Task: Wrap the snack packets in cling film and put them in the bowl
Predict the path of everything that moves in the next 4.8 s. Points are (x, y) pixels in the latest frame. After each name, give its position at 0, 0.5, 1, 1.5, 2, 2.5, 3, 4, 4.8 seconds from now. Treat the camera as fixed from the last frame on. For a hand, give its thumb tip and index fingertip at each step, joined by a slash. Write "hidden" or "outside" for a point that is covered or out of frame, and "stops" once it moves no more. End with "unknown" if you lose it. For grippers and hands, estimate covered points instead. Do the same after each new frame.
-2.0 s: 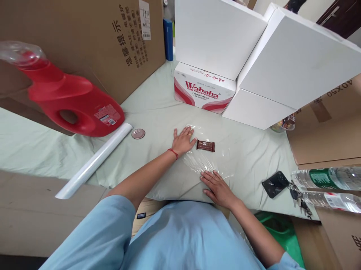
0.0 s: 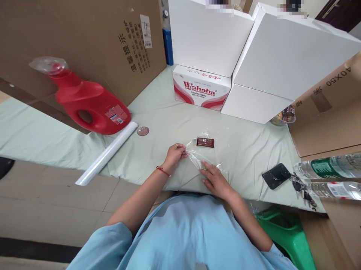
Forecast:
left hand: (187, 148)/(185, 148) (188, 149)/(185, 148) (187, 149)/(185, 148) (187, 148)/(184, 148) (188, 147)/(184, 148) (182, 150)/(179, 154) (183, 158)/(182, 161) (179, 162)/(178, 164) (190, 136)/(190, 139)
right hand: (204, 180)/(198, 171) (207, 161)/(205, 159) (192, 162)/(189, 162) (194, 159)/(191, 159) (198, 156)/(196, 155) (190, 162)/(189, 162) (200, 167)/(197, 163) (188, 172)/(181, 168) (186, 173)/(179, 168)

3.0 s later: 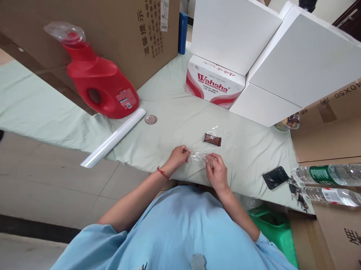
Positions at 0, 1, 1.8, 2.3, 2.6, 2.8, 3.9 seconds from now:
left hand: (190, 151)/(189, 154) (185, 155)/(184, 157) (197, 130)/(197, 133) (189, 123)/(186, 122) (201, 136)/(201, 135) (197, 138)/(197, 133) (201, 142)/(197, 131)
right hand: (207, 161)/(203, 157) (193, 165)/(187, 161) (191, 166)/(185, 161) (191, 166)/(185, 160) (190, 166)/(185, 160) (192, 172)/(186, 163) (227, 126)/(224, 125)

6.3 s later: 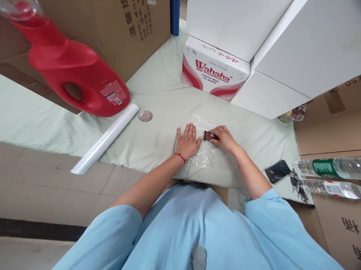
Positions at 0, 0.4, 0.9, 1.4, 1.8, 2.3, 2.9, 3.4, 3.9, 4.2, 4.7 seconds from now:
brown snack packet: (212, 137) (212, 137) (220, 143) (220, 143) (220, 143) (220, 143) (220, 143) (220, 143) (217, 144) stops
clear cling film sheet: (210, 145) (210, 145) (214, 147) (217, 144) (216, 137) (218, 136) (219, 138) (217, 139) (218, 143) stops
left hand: (201, 137)/(196, 125) (198, 136)/(194, 125) (183, 165)/(188, 153) (191, 148)/(192, 150) (194, 129)/(195, 130) (193, 125)/(194, 120) (214, 148)/(218, 141) (213, 149)/(215, 141) (203, 149)/(208, 144) (198, 128)/(195, 126) (204, 143)/(204, 141)
right hand: (210, 140)/(207, 132) (217, 143)/(213, 136) (229, 175)/(225, 172) (236, 168)/(232, 167) (236, 141)/(234, 141) (244, 132)/(245, 128) (236, 136)/(231, 135) (219, 131)/(216, 130) (219, 151)/(212, 145) (219, 153)/(208, 146) (216, 152)/(206, 147)

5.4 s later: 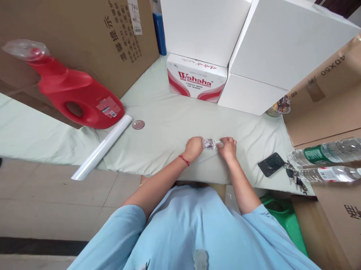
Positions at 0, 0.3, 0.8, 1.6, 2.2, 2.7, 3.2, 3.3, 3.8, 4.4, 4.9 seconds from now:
brown snack packet: (209, 143) (209, 144) (196, 143) (202, 150) (230, 152) (240, 134) (240, 115) stops
clear cling film sheet: (210, 143) (209, 144) (196, 143) (202, 150) (230, 152) (240, 134) (240, 115) stops
white cling film roll: (103, 148) (103, 148) (103, 148) (103, 148) (103, 148) (103, 148) (103, 148) (103, 148) (109, 143) (166, 157) (183, 168)
left hand: (201, 143)/(203, 144) (204, 143)/(202, 139) (190, 151)/(193, 144) (190, 150)/(191, 149) (182, 152)/(181, 146) (176, 155)/(176, 148) (176, 154)/(177, 148) (176, 155)/(178, 149) (94, 152)/(86, 149) (150, 182)/(157, 177) (178, 184)/(176, 181)
right hand: (218, 143)/(219, 139) (218, 141)/(218, 141) (193, 145)/(196, 142) (211, 148)/(209, 146) (236, 151)/(235, 148) (245, 132)/(248, 133) (235, 128)/(235, 126) (228, 140)/(227, 136) (226, 157)/(226, 149) (211, 156)/(209, 154) (178, 163)/(180, 163)

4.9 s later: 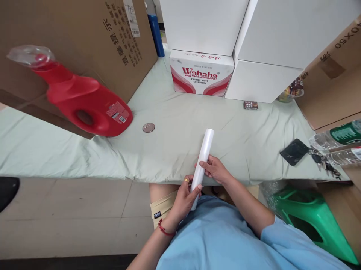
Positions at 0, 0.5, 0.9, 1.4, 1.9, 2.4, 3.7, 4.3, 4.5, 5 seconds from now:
white cling film roll: (201, 167) (204, 168) (205, 169) (206, 175) (204, 174) stops
left hand: (202, 183)/(198, 180) (203, 184)/(202, 181) (204, 184)/(203, 188) (204, 186)/(204, 193) (200, 185)/(206, 187) (201, 182)/(202, 187) (204, 184)/(205, 188) (202, 184)/(205, 189) (201, 184)/(206, 188) (198, 183)/(207, 186)
right hand: (198, 160)/(199, 161) (208, 162)/(204, 160) (212, 165)/(204, 163) (222, 147)/(209, 148) (218, 146)/(209, 150) (214, 148)/(213, 152) (214, 149)/(214, 154) (214, 148)/(216, 151) (217, 147)/(217, 152) (209, 164)/(212, 168)

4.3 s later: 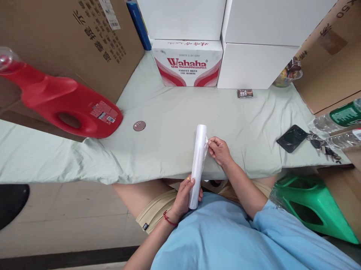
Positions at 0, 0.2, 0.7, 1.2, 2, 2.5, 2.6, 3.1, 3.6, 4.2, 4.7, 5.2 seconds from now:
white cling film roll: (197, 166) (197, 166) (196, 167) (191, 172) (191, 171) (180, 171) (182, 167) (182, 167) (180, 171) (179, 170) (178, 169) (183, 175)
left hand: (195, 178)/(199, 183) (193, 178)/(200, 182) (190, 178)/(201, 180) (186, 176)/(196, 175) (187, 166)/(197, 169) (182, 170)/(189, 165) (183, 170)/(187, 164) (193, 168)/(187, 163) (188, 169)/(183, 163) (187, 167)/(184, 165) (177, 165)/(183, 167) (186, 167)/(184, 166)
right hand: (206, 141)/(209, 145) (208, 140)/(209, 145) (199, 158)/(204, 162) (193, 163)/(200, 166) (198, 161)/(204, 162) (217, 153)/(220, 156) (217, 152)/(222, 156) (216, 154)/(210, 152) (211, 154)/(210, 144) (212, 153)/(209, 153) (226, 143)/(224, 147) (235, 143)/(232, 146)

